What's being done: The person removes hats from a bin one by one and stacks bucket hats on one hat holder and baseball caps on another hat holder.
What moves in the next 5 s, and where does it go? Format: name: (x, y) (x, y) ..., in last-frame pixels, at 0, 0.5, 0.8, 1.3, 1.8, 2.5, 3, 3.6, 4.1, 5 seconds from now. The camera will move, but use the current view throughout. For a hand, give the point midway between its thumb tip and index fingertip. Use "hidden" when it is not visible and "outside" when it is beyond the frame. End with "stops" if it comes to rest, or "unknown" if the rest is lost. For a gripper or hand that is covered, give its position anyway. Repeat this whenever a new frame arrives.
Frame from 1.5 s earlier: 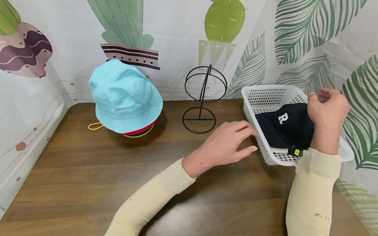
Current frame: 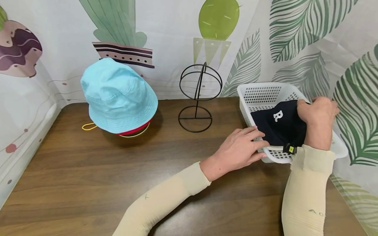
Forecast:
navy baseball cap with white R: (286, 122) (286, 122) (287, 121) (287, 120) (289, 117) (292, 114) (297, 109) (305, 106) (308, 107) (310, 109)
right hand: (303, 102) (305, 104) (303, 105) (303, 108) (301, 98) (303, 92) (312, 88) (322, 84) (330, 84) (339, 84)

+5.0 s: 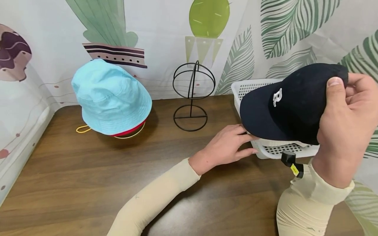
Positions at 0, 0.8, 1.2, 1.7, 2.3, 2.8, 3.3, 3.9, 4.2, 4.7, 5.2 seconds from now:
navy baseball cap with white R: (295, 104) (288, 108) (273, 111) (259, 116) (252, 119) (250, 113) (236, 100) (210, 98) (209, 98) (212, 93) (212, 87)
left hand: (253, 145) (217, 126) (223, 129) (223, 140) (216, 138) (209, 133) (200, 122) (184, 112) (187, 113) (184, 111) (175, 106)
right hand: (328, 79) (320, 83) (301, 88) (287, 94) (277, 92) (273, 93) unknown

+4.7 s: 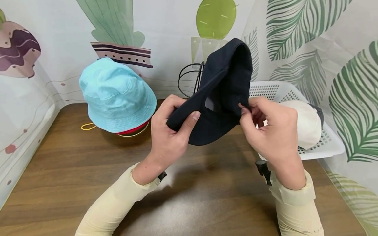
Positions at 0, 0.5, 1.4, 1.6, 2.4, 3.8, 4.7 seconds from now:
navy baseball cap with white R: (219, 94) (219, 88) (222, 85) (222, 84) (222, 83) (228, 88) (224, 69)
left hand: (191, 111) (183, 106) (176, 98) (177, 100) (191, 112) (186, 101) (179, 81)
right hand: (241, 110) (257, 102) (286, 90) (287, 91) (261, 92) (253, 95) (255, 73)

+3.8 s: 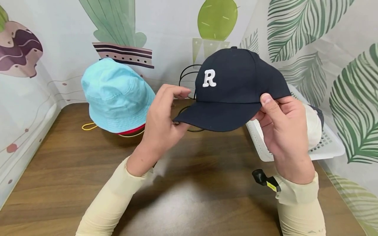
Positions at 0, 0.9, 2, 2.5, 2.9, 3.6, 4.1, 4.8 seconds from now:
navy baseball cap with white R: (229, 88) (226, 70) (213, 60) (208, 36) (207, 44) (203, 58) (203, 67) (202, 79)
left hand: (188, 101) (181, 82) (172, 65) (170, 49) (170, 54) (170, 64) (172, 75) (172, 86)
right hand: (255, 96) (257, 75) (245, 67) (237, 51) (230, 58) (225, 68) (225, 78) (224, 88)

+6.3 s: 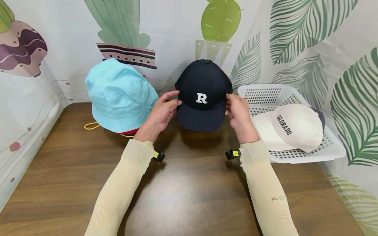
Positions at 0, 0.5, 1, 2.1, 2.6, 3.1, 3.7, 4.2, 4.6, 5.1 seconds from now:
left hand: (176, 97) (177, 99) (176, 101) (172, 97) (171, 93) (170, 89) (170, 83) (175, 82) (189, 90) (207, 103)
right hand: (222, 96) (221, 98) (221, 97) (222, 95) (229, 89) (237, 84) (242, 80) (245, 76) (251, 75) (257, 75)

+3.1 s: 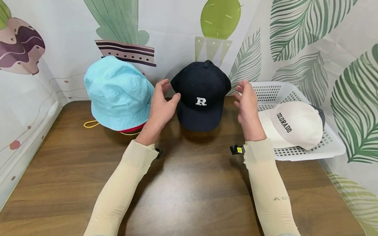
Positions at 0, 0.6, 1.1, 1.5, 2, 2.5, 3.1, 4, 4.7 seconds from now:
left hand: (170, 87) (170, 81) (175, 79) (189, 88) (206, 100) (222, 112) (234, 122) (248, 133) (257, 140)
right hand: (237, 82) (242, 77) (245, 74) (251, 72) (257, 73) (261, 75) (273, 76) (289, 76) (305, 82)

